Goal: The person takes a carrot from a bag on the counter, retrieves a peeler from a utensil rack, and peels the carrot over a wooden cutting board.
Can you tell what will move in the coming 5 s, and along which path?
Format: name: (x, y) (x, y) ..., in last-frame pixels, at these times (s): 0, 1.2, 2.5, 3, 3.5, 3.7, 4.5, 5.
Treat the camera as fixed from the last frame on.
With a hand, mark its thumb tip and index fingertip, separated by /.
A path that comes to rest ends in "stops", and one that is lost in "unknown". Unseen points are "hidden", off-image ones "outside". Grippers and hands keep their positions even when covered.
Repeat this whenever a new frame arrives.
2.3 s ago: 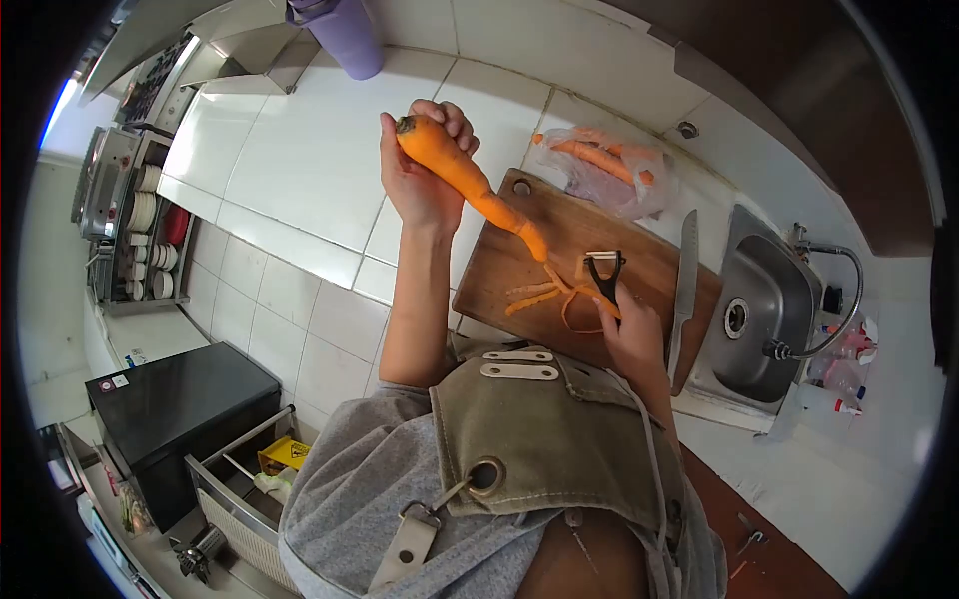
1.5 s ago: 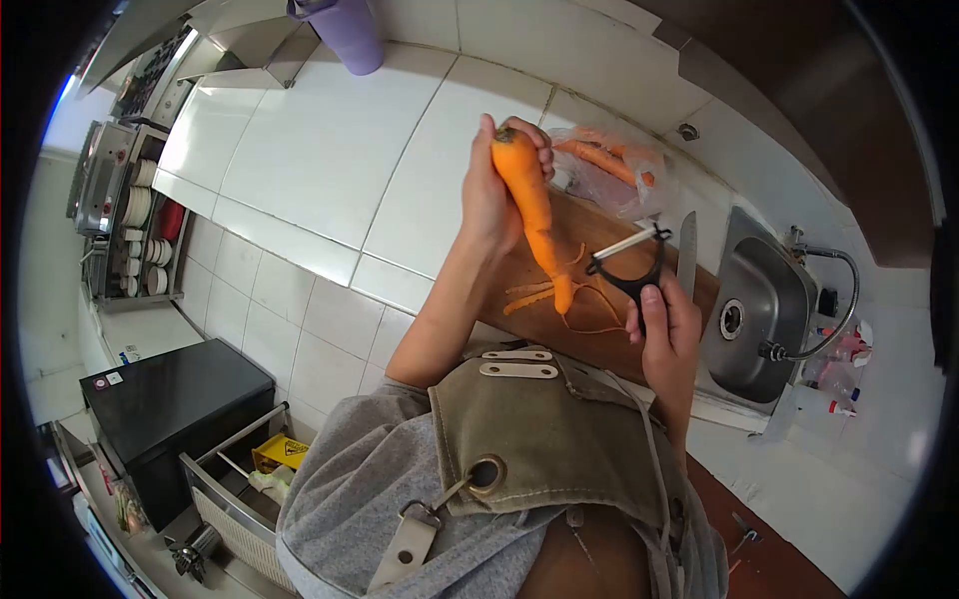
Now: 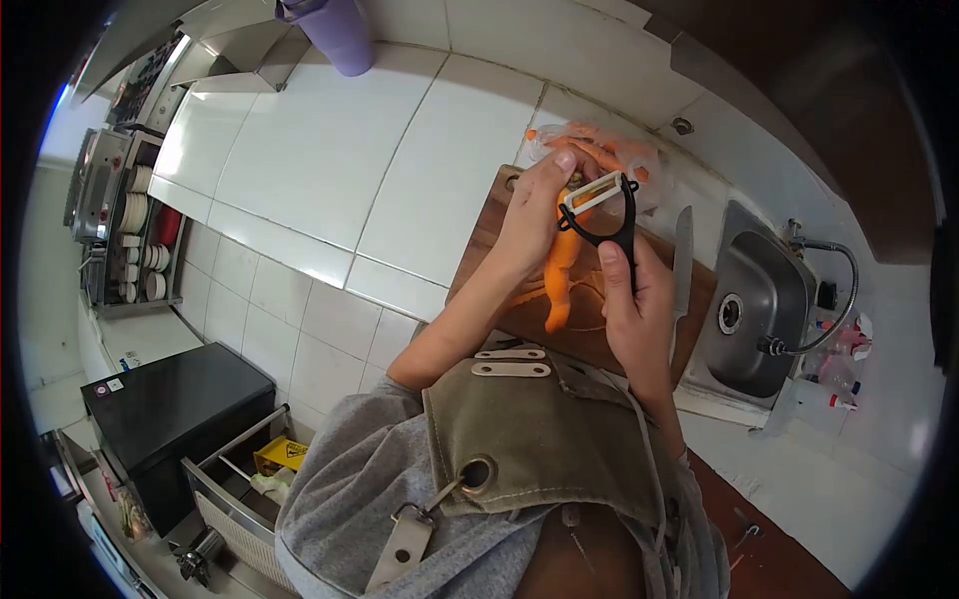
large orange carrot: (563, 252) (558, 235) (528, 198) (511, 183) (537, 201) stops
black Y-shaped peeler: (611, 229) (588, 247) (584, 269) (597, 287) (575, 254) (574, 259) stops
left hand: (561, 149)/(586, 181) (523, 118)/(563, 156) (458, 101)/(511, 128) (434, 94)/(485, 115) (491, 111)/(530, 136) (480, 113)/(518, 137) (489, 110)/(525, 130) (501, 112)/(536, 131)
right hand: (600, 247)/(593, 250) (580, 261)/(578, 259) (585, 278)/(584, 296) (596, 292)/(602, 310) (572, 264)/(575, 267) (570, 269)/(580, 280) (573, 276)/(589, 286) (569, 278)/(585, 287)

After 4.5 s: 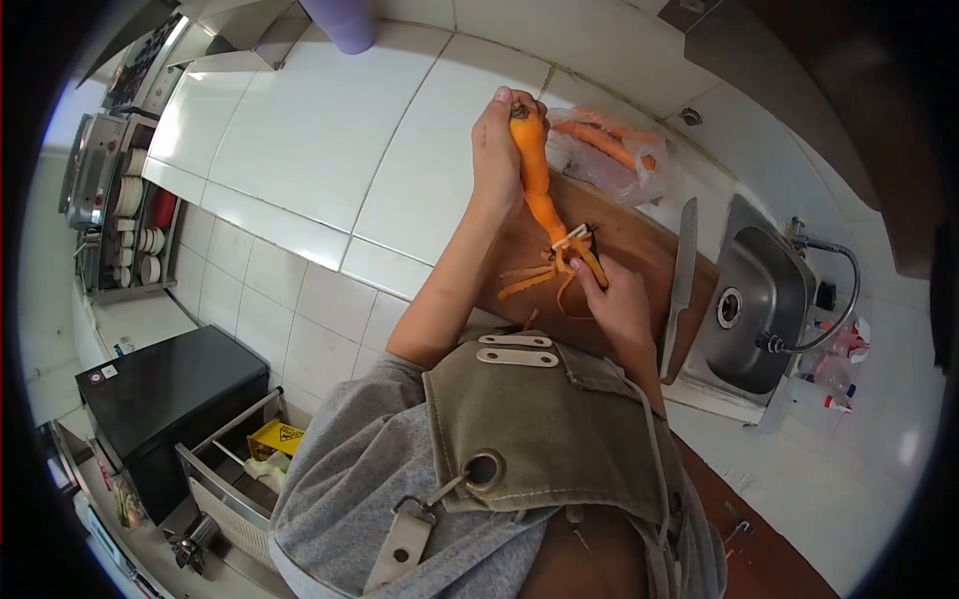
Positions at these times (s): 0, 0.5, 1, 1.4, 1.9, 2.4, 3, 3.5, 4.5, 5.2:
large orange carrot: (536, 178) (542, 183) (537, 185) (539, 187) (544, 183) (544, 179) (514, 167) (528, 168) (562, 196) (573, 218)
black Y-shaped peeler: (581, 253) (576, 253) (606, 259) (587, 244) (610, 258) (594, 254) (633, 273) (634, 240) (601, 209) (618, 236)
left hand: (496, 89)/(533, 111) (509, 92)/(544, 112) (485, 95)/(525, 117) (491, 96)/(533, 125) (501, 92)/(535, 115) (497, 97)/(536, 115) (448, 86)/(488, 98) (453, 91)/(509, 101) (506, 103)/(577, 145) (527, 108)/(596, 164)
right hand: (576, 263)/(592, 275) (572, 265)/(588, 275) (602, 267)/(606, 276) (582, 255)/(595, 266) (601, 271)/(607, 285) (587, 263)/(599, 278) (626, 286)/(628, 297) (623, 256)/(631, 258) (584, 230)/(609, 231) (597, 254)/(616, 255)

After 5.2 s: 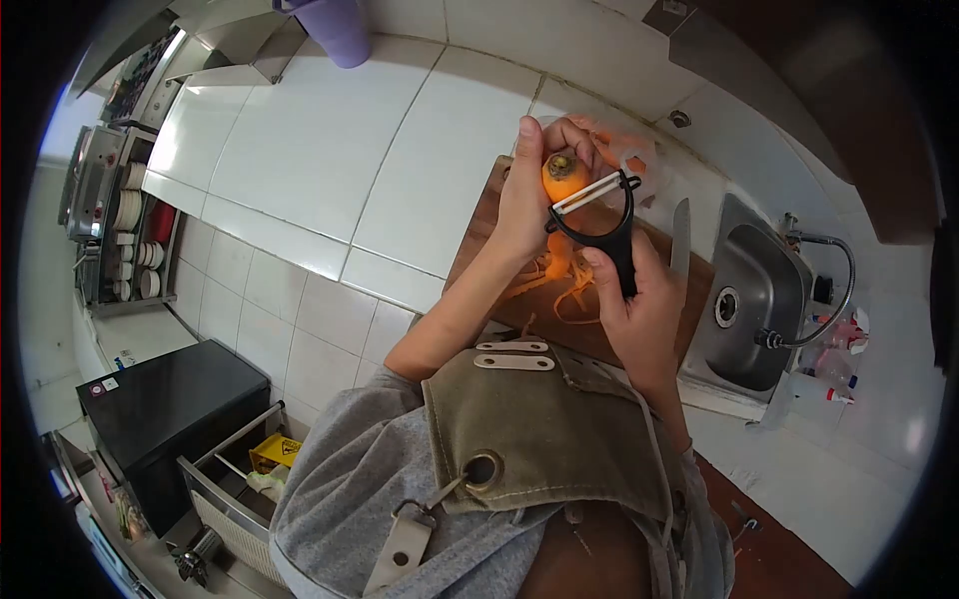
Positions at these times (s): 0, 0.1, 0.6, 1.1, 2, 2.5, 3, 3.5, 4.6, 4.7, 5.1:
large orange carrot: (562, 217) (564, 216) (575, 220) (573, 218) (581, 193) (567, 178) (524, 151) (586, 188) (543, 171) (551, 174) (510, 146)
black Y-shaped peeler: (607, 234) (608, 233) (618, 237) (610, 246) (617, 243) (607, 252) (613, 276) (606, 236) (621, 257) (605, 248) (606, 277)
left hand: (514, 113)/(583, 165) (520, 113)/(586, 166) (534, 114)/(594, 168) (515, 107)/(579, 161) (505, 89)/(568, 129) (481, 87)/(544, 120) (419, 67)/(485, 84) (495, 94)/(562, 129) (449, 90)/(517, 111) (462, 90)/(528, 120) (408, 81)/(468, 99)
right hand: (587, 251)/(606, 252) (590, 251)/(608, 252) (600, 252)/(615, 255) (599, 264)/(611, 272) (611, 253)/(619, 269) (600, 263)/(612, 281) (609, 285)/(618, 299) (600, 251)/(614, 268) (619, 269)/(626, 283) (604, 262)/(616, 276) (603, 285)/(621, 302)

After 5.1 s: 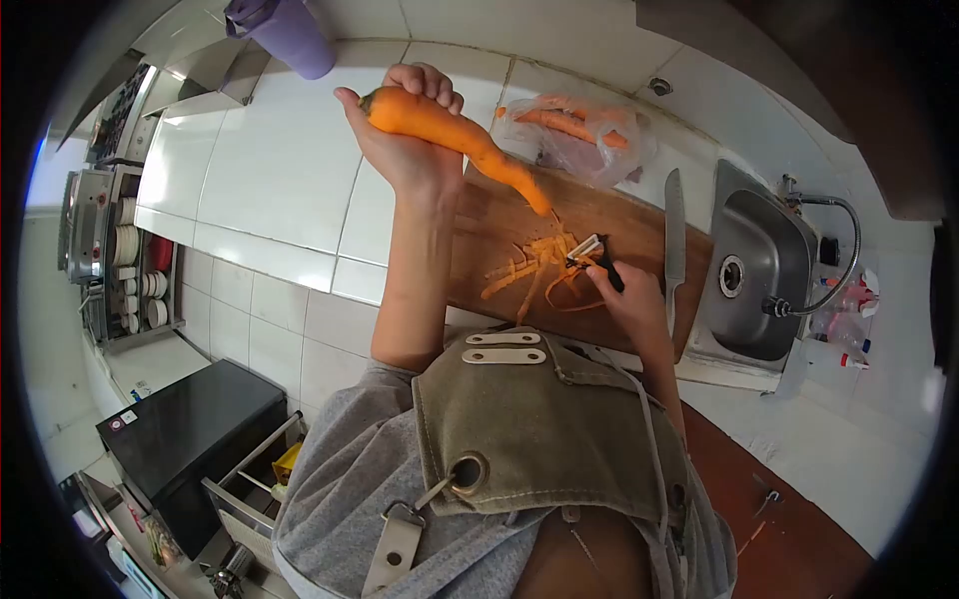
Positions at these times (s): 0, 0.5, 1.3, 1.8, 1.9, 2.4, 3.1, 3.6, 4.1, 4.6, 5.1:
large orange carrot: (468, 139) (500, 156) (483, 163) (477, 163) (477, 161) (498, 162) (511, 167) (540, 176) (578, 190) (585, 197) (569, 195)
black Y-shaped peeler: (596, 259) (614, 242) (562, 246) (574, 231) (578, 231) (626, 258) (654, 265) (633, 234) (613, 204) (618, 216) (606, 221)
left hand: (353, 90)/(416, 98) (426, 80)/(467, 94) (434, 86)/(440, 92) (412, 95)/(428, 99) (399, 97)/(430, 100) (409, 87)/(466, 94) (451, 87)/(491, 98) (470, 94)/(544, 117) (530, 128)/(601, 162) (544, 129)/(610, 172) (530, 115)/(598, 163)
right hand: (593, 269)/(615, 284) (615, 252)/(616, 277) (557, 259)/(574, 270) (573, 242)/(583, 260) (580, 243)/(588, 264) (622, 274)/(628, 275) (641, 279)/(631, 276) (624, 250)/(622, 262) (602, 220)/(615, 237) (601, 233)/(612, 253) (590, 237)/(603, 254)

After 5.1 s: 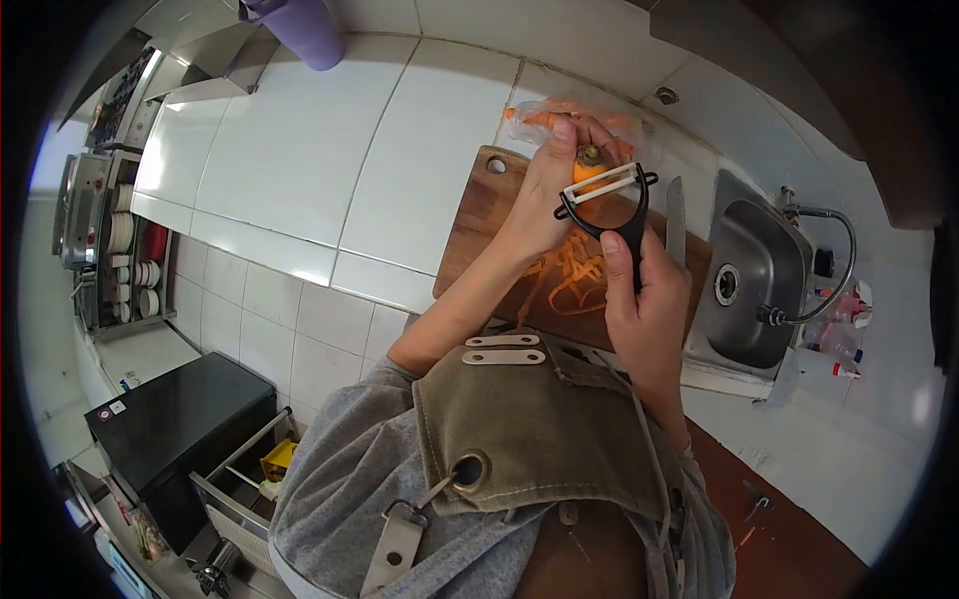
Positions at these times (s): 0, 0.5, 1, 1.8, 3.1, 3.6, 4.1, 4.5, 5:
large orange carrot: (584, 195) (574, 193) (560, 189) (555, 182) (512, 168) (549, 182) (566, 192) (539, 177) (522, 173)
black Y-shaped peeler: (619, 222) (623, 213) (619, 217) (589, 221) (603, 270) (608, 201) (605, 193) (567, 242) (563, 276)
left hand: (553, 114)/(612, 165) (547, 110)/(603, 162) (519, 96)/(584, 147) (505, 87)/(568, 137) (428, 87)/(485, 105) (500, 86)/(560, 127) (532, 97)/(580, 145) (487, 79)/(543, 120) (452, 79)/(510, 107)
right hand: (604, 236)/(615, 255) (609, 228)/(616, 244) (606, 227)/(611, 242) (582, 234)/(585, 238) (619, 269)/(615, 300) (605, 213)/(601, 234) (597, 209)/(603, 224) (568, 254)/(571, 264) (566, 284)/(574, 304)

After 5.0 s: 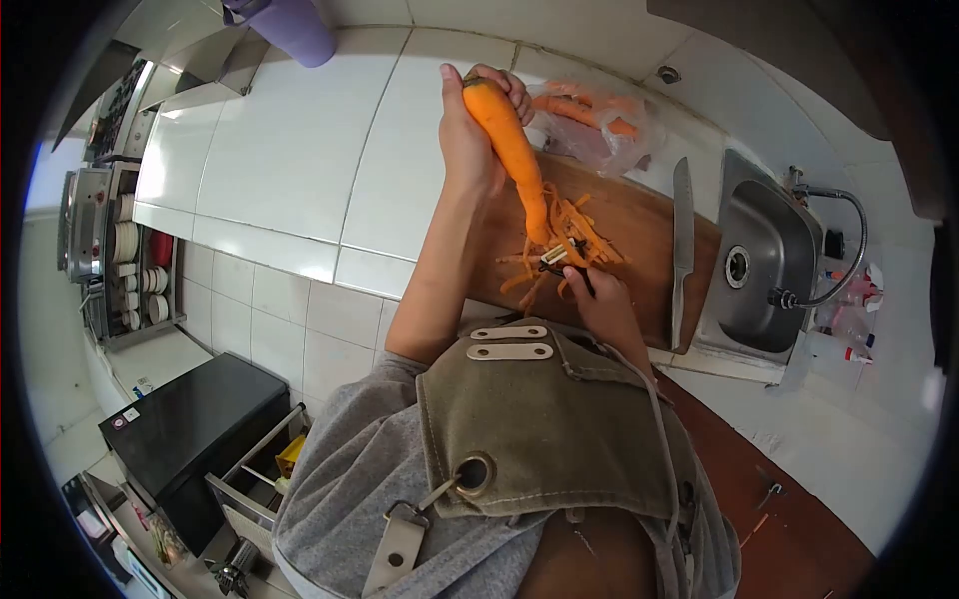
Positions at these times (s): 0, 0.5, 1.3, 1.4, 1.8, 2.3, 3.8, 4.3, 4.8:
large orange carrot: (518, 159) (559, 166) (535, 159) (532, 156) (514, 152) (553, 170) (519, 156) (561, 179) (562, 174)
black Y-shaped peeler: (568, 262) (619, 191) (567, 235) (563, 249) (581, 254) (606, 169) (596, 261) (613, 176) (606, 188)
left hand: (441, 66)/(503, 91) (506, 72)/(565, 104) (468, 63)/(534, 91) (464, 62)/(530, 94) (444, 63)/(509, 88) (509, 71)/(567, 114) (472, 54)/(530, 99) (546, 78)/(578, 125) (559, 81)/(581, 115)
right hand: (571, 271)/(581, 291) (610, 211)/(612, 242) (564, 246)/(571, 255) (563, 257)/(572, 266) (595, 262)/(592, 287) (602, 184)/(604, 199) (612, 267)/(614, 303) (619, 194)/(609, 218) (594, 210)/(594, 228)

